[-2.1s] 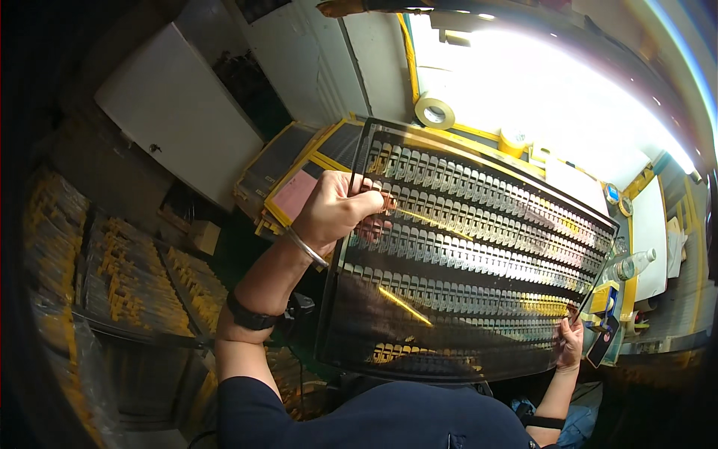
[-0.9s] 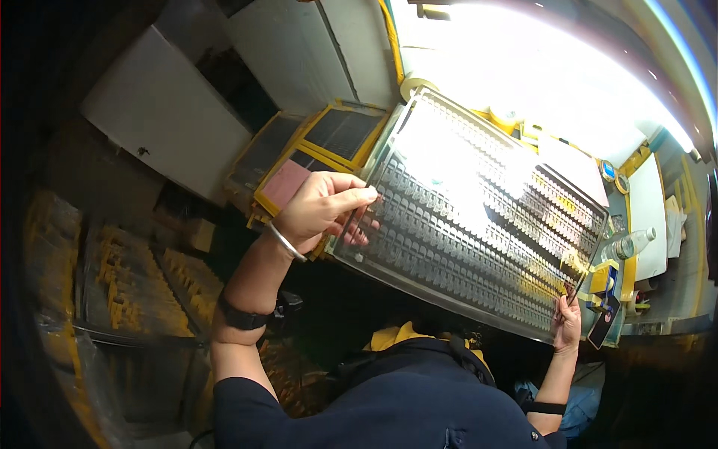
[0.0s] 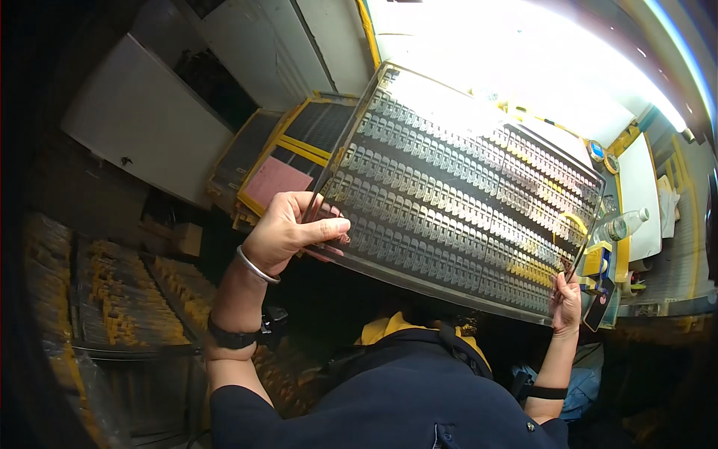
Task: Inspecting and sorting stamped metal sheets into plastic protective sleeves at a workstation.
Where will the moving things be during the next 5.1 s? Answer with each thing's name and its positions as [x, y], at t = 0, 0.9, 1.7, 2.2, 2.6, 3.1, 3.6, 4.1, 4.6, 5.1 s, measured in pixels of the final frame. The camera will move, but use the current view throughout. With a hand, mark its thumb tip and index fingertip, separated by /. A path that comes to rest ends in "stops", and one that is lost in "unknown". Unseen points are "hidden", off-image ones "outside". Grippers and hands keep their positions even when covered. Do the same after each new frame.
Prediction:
stamped metal sheet: [466, 196] [467, 210] [468, 211] [466, 209] [469, 209] [517, 213] [457, 199] [413, 198] [414, 196] [420, 195]
left hand: [344, 222]/[342, 222] [329, 224]/[334, 224] [289, 216]/[295, 220] [285, 222]/[290, 223] [272, 226]/[295, 211] [492, 310]/[493, 303] [294, 220]/[292, 211] [344, 257]/[331, 250] [357, 254]/[329, 249] [350, 232]/[346, 242]
right hand: [561, 274]/[561, 259] [560, 276]/[562, 260] [566, 277]/[565, 255] [564, 273]/[563, 252] [560, 273]/[561, 252] [568, 274]/[566, 250] [546, 245]/[543, 226] [519, 285]/[522, 281] [500, 274]/[502, 274] [509, 273]/[504, 276]

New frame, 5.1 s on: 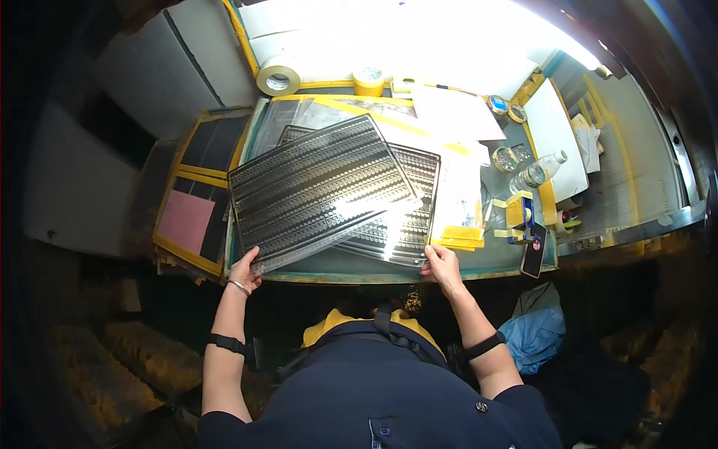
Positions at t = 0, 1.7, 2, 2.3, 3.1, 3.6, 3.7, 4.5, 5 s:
stamped metal sheet: [317, 191] [218, 185] [225, 196] [221, 200] hidden hidden hidden hidden hidden
stamped metal sheet: [395, 224] [392, 190] [385, 190] [379, 186] [364, 201] [352, 202] [347, 200] [346, 197] [338, 194]
left hand: [258, 247]/[257, 258] [209, 248]/[209, 246] [241, 243]/[242, 241] [246, 250]/[250, 249] [239, 255]/[248, 255] [203, 238]/[224, 236] [192, 249]/[218, 242] [196, 272]/[220, 265] [188, 279]/[195, 272]
right hand: [426, 247]/[422, 250] [497, 259]/[496, 249] [498, 258]/[496, 247] [494, 255]/[492, 243] [490, 259]/[488, 246] [483, 255]/[480, 245] [483, 254]/[480, 243] [490, 250]/[491, 240] [485, 250]/[477, 231]

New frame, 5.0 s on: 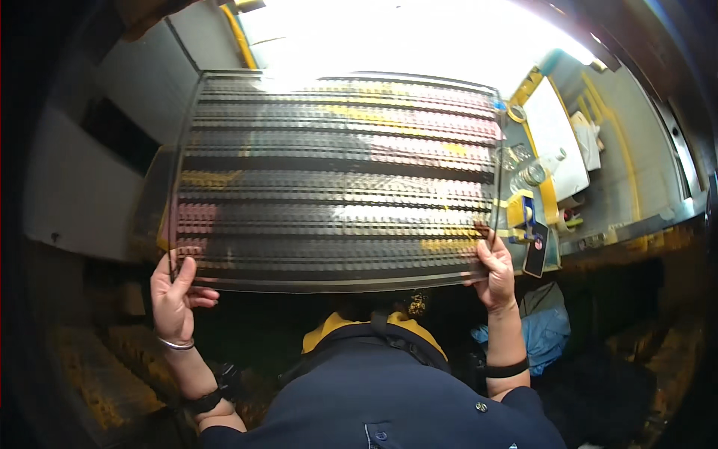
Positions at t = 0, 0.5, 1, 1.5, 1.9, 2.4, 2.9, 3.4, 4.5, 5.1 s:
stamped metal sheet: [337, 180] [326, 184] [313, 186] [310, 188] [301, 180] [298, 172] [293, 166] [306, 189] [311, 185] [222, 149]
stamped metal sheet: hidden hidden hidden hidden hidden hidden hidden [402, 209] [402, 204] [418, 182]
left hand: [186, 256]/[194, 251] [168, 262]/[170, 251] [162, 269]/[167, 259] [164, 266]/[169, 254] [163, 263]/[169, 253] [160, 261]/[166, 250] [181, 244]/[184, 242] [258, 250]/[260, 253] [263, 240]/[267, 238] [186, 236]/[184, 231]
right hand: [485, 243]/[477, 225] [477, 245]/[463, 225] [476, 246]/[460, 255] [475, 247]/[465, 257] [472, 240]/[462, 242] [470, 236]/[462, 238] [451, 235]/[449, 233] [427, 247]/[436, 242] [421, 233]/[418, 227] [496, 247]/[496, 232]

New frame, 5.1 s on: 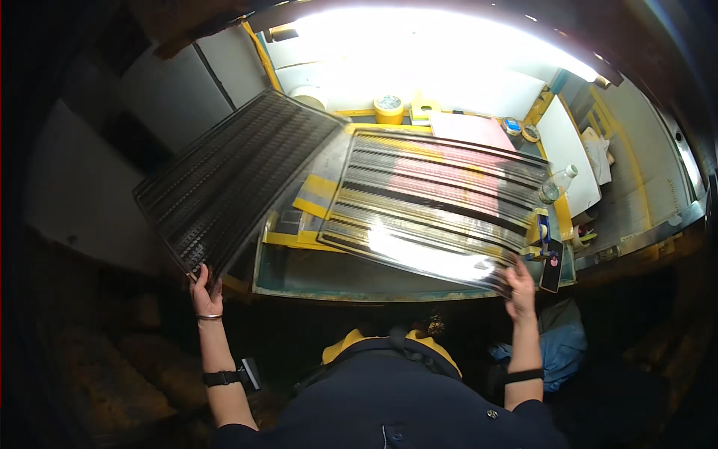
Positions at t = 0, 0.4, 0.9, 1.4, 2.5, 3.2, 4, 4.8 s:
stamped metal sheet: [236, 180] [263, 192] hidden hidden hidden hidden hidden hidden
stamped metal sheet: [432, 208] [458, 200] [405, 211] [377, 230] [383, 221] [361, 219] [350, 222] [334, 212]
left hand: [204, 265]/[202, 261] [234, 263]/[233, 261] [273, 261]/[278, 261] [250, 246]/[267, 243] [220, 272]/[228, 258] [216, 276]/[215, 268] [207, 285]/[207, 276] [204, 285]/[205, 276]
right hand: [510, 268]/[511, 253] [542, 282]/[543, 269] [520, 276]/[518, 260] [505, 278]/[500, 263] [506, 271]/[499, 250] [497, 281]/[485, 256] [493, 281]/[482, 254] [499, 265]/[489, 244]

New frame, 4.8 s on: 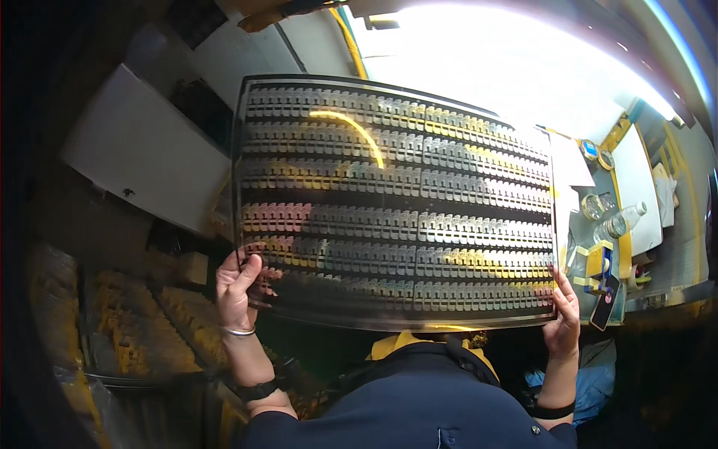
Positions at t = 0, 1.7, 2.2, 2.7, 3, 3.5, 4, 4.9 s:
stamped metal sheet: [406, 204] [414, 209] [421, 206] [425, 206] [413, 197] [448, 230] [457, 244] [445, 246]
left hand: [256, 255]/[259, 245] [360, 248]/[345, 249] [349, 243]/[348, 244] [371, 236]/[371, 234] [354, 224]/[355, 217] [341, 241]/[347, 232] [351, 232]/[350, 210] [357, 256]/[354, 238]
right hand: [558, 291]/[552, 266] [538, 297]/[538, 290] [533, 291]/[532, 284] [536, 292]/[535, 285] [528, 287]/[528, 279] [545, 261]/[539, 251] [550, 272]/[555, 256] [522, 284]/[528, 266]

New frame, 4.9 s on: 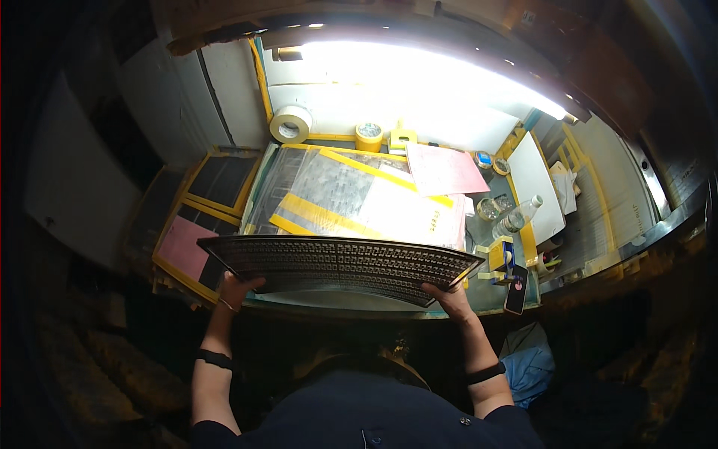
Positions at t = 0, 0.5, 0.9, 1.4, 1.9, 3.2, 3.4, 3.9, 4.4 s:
stamped metal sheet: [342, 264] [344, 265] [420, 271] [543, 325] [489, 326] [453, 339] [453, 337] [444, 329] [435, 322]
left hand: [261, 283]/[256, 266] [269, 284]/[263, 270] [323, 236]/[325, 232] [417, 298]/[430, 268] [331, 271]/[335, 268] [351, 253]/[346, 252] [350, 252]/[345, 252] [352, 263]/[348, 262] [332, 286]/[328, 283]
right hand: [423, 289]/[427, 272] [428, 289]/[432, 273] [496, 313]/[500, 297] [557, 405]/[568, 400] [539, 388]/[545, 378] [515, 382]/[517, 368] [515, 379]/[517, 365] [505, 368]/[506, 357] [497, 357]/[499, 345]

